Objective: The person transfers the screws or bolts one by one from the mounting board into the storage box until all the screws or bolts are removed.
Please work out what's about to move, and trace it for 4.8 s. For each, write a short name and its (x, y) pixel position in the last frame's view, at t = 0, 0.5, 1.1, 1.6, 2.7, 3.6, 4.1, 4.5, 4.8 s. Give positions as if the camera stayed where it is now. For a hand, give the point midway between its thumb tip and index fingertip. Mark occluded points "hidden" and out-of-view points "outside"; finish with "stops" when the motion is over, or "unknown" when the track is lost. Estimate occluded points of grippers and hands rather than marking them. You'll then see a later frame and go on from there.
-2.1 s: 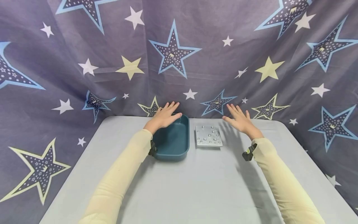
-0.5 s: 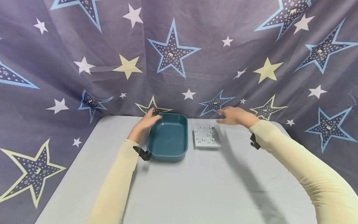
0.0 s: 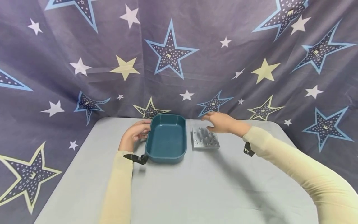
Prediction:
right hand: (200, 124) (196, 133) (195, 141) (196, 144) stops

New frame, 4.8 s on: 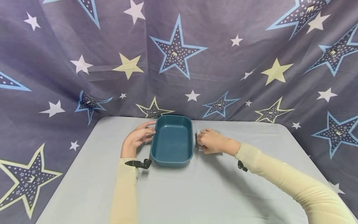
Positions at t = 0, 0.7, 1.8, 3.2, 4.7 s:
small silver bolt: (199, 138) (198, 137) (198, 138) (198, 136) (175, 118)
right hand: (200, 147) (202, 146) (197, 145) (196, 137) (171, 116)

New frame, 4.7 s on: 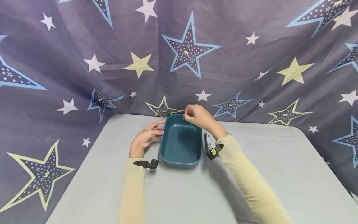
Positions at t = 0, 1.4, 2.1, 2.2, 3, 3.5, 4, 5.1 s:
small silver bolt: (184, 118) (174, 131) (173, 134) (173, 135) (173, 136) stops
right hand: (181, 116) (172, 127) (171, 131) (171, 131) (170, 132) (170, 132) (170, 131) (198, 131)

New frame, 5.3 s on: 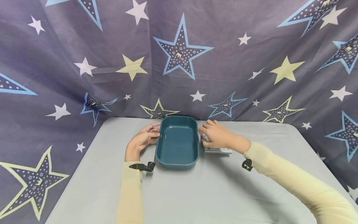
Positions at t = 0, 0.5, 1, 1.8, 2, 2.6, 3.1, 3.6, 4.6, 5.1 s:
right hand: (198, 137) (202, 144) stops

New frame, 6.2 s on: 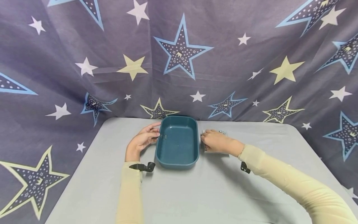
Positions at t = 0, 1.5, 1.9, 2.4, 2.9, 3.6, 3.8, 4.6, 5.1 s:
small silver bolt: (205, 144) (205, 143) (205, 142) (204, 142) (204, 141) (201, 133) (198, 128) (181, 122) (174, 124)
right hand: (202, 143) (200, 141) (200, 141) (200, 141) (201, 141) (198, 131) (195, 126) (178, 119) (173, 120)

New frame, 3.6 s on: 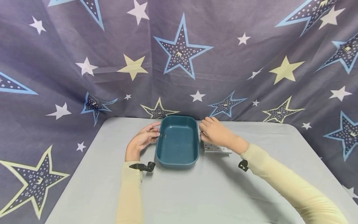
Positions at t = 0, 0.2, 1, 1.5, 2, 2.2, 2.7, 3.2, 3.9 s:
small silver bolt: (201, 133) (198, 127) (181, 122) (174, 123) (170, 129) (170, 131) (169, 134) (168, 137) (168, 138)
right hand: (198, 131) (195, 125) (178, 119) (173, 120) (169, 124) (168, 125) (167, 130) (166, 133) (165, 134)

